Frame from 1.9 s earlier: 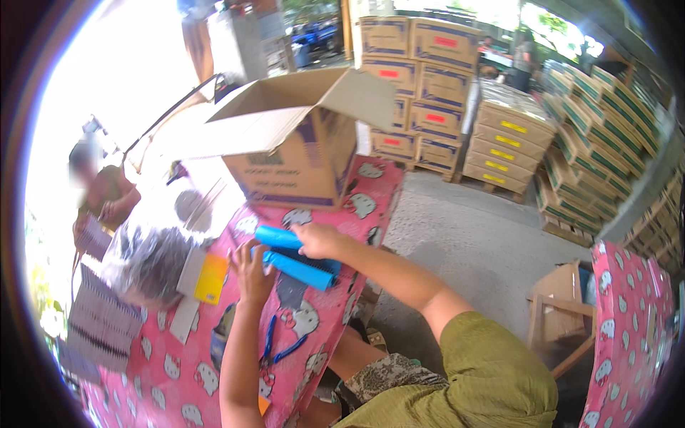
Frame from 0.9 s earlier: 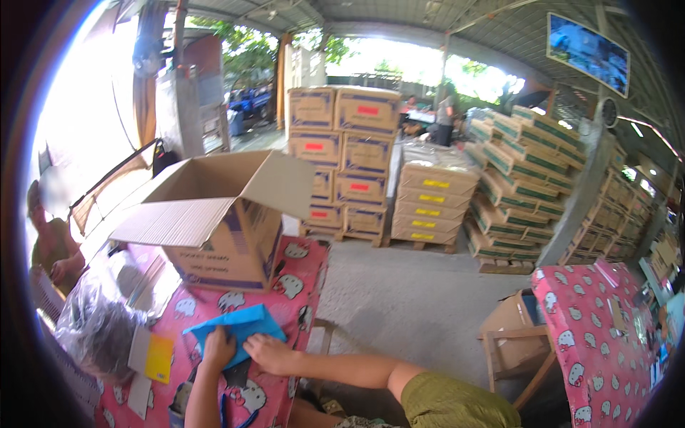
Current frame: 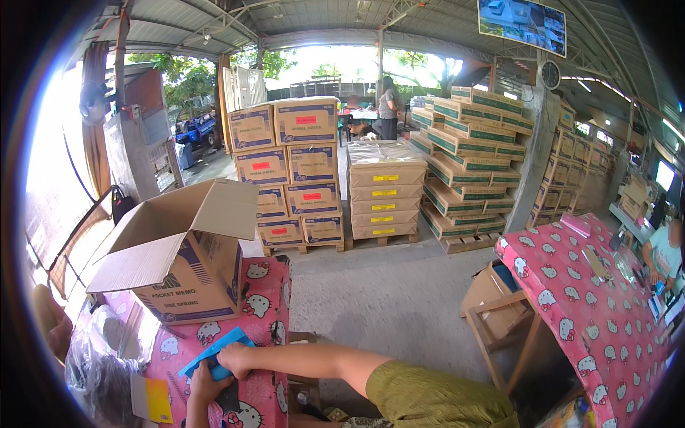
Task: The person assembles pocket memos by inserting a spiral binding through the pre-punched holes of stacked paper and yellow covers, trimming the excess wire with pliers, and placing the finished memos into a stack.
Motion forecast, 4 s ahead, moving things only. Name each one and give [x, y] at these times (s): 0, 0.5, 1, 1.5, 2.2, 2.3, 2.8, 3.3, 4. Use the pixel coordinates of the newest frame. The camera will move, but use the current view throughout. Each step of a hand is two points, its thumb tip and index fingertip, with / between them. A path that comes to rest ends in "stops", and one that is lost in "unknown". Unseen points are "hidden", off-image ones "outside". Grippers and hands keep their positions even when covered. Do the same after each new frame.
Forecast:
blue plastic sheet: [217, 354] [225, 356] [230, 365] [234, 367] [268, 379] [273, 386] [316, 413] hidden hidden
left hand: [232, 382]/[209, 364] [222, 383]/[214, 369] [218, 378]/[215, 365] [225, 389]/[217, 377] [247, 394]/[240, 381] [253, 403]/[246, 390] outside/[263, 409] outside/[265, 415] outside/[269, 419]
right hand: [242, 375]/[233, 363] [239, 372]/[225, 360] [251, 371]/[242, 367] [239, 364]/[224, 355] [284, 391]/[269, 381] [292, 395]/[270, 382] [352, 417]/[327, 408] [325, 412]/[313, 405] outside

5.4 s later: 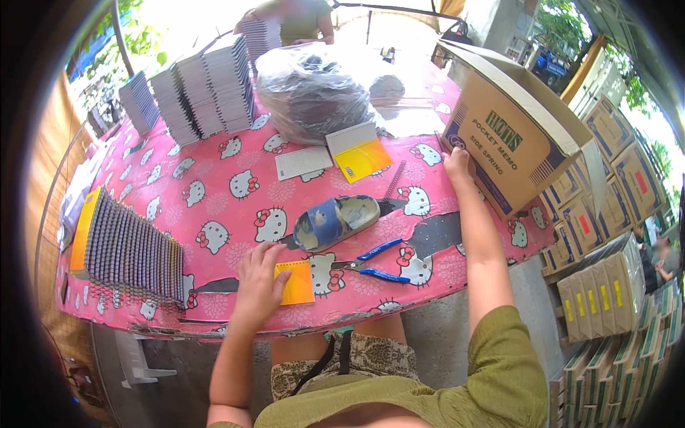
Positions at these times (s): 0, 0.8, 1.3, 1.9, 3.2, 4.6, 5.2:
yellow pocket memo: [292, 282] [288, 295] [283, 305] [277, 305] [276, 299] [249, 284] [237, 288]
black spiral coil: [442, 144] [393, 211] [331, 290] [329, 292] [338, 299] [261, 272] [251, 279]
blue slide sandal: [336, 221] [336, 221] [336, 221] [336, 221] [337, 254] [276, 239] [276, 239]
blue-handled pliers: [371, 263] [371, 263] [371, 263] [371, 263] [371, 263] [368, 273] [292, 314]
left hand: [288, 277]/[282, 247] [282, 292]/[291, 275] [295, 298]/[291, 292] [298, 303]/[288, 294] [300, 300]/[273, 262] [264, 288]/[250, 290] [256, 300]/[244, 308]
right hand: [447, 154]/[453, 156] [347, 319]/[341, 267] [332, 293]/[328, 283] [324, 296]/[324, 287] [334, 270]/[331, 249] [366, 289]/[369, 267] [289, 331]/[288, 305]

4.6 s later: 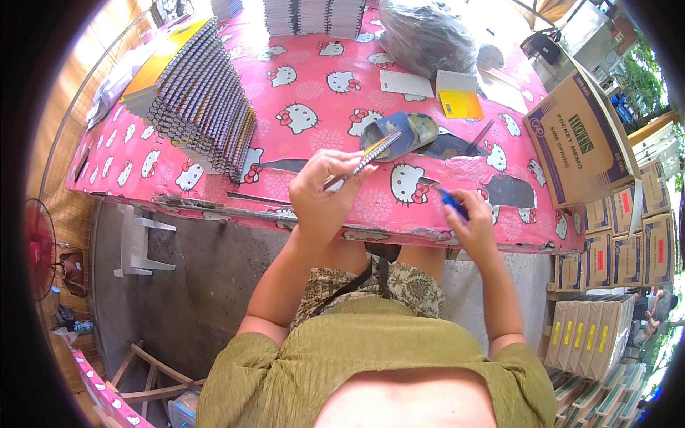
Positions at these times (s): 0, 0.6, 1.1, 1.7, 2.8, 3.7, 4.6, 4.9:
yellow pocket memo: [364, 158] [361, 154] [154, 12] [170, 55] [157, 58] stops
black spiral coil: [375, 153] [373, 153] hidden [190, 55] [141, 58] stops
blue-handled pliers: [447, 199] [391, 207] [415, 170] outside [176, 84] [195, 94] [196, 107] [209, 99]
left hand: [367, 172]/[355, 168] [361, 179]/[353, 181] [102, 58]/[103, 79] [120, 72]/[137, 67] [172, 109]/[160, 108] [166, 112]/[153, 119] [172, 121]/[157, 121] [180, 119]/[163, 120]
right hand: [445, 211]/[452, 193] [389, 220]/[393, 194] [410, 179]/[415, 158] [238, 3]/[260, 4] [207, 104]/[219, 66] [211, 122]/[251, 88] [205, 129]/[251, 106] [219, 122]/[255, 86]

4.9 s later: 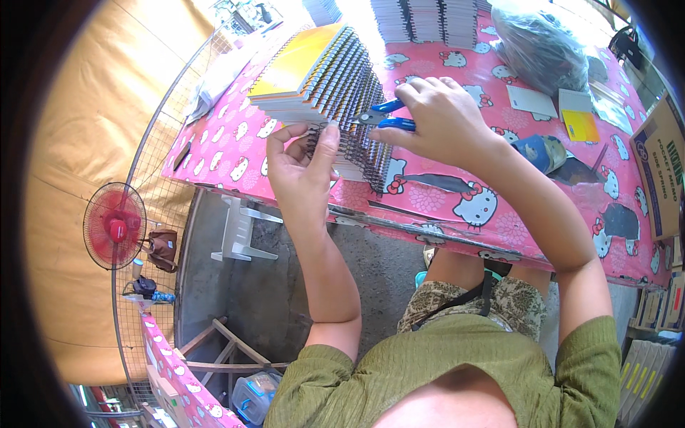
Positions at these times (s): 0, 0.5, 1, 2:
blue-handled pliers: [383, 117] [381, 123] [376, 126] [388, 141]
left hand: [330, 130]/[305, 128] [334, 135]/[313, 133] [342, 136]/[317, 134] [346, 147]/[322, 144]
right hand: [374, 137]/[407, 102] [371, 142]/[405, 112] [373, 146]/[409, 122] [381, 157]/[417, 141]

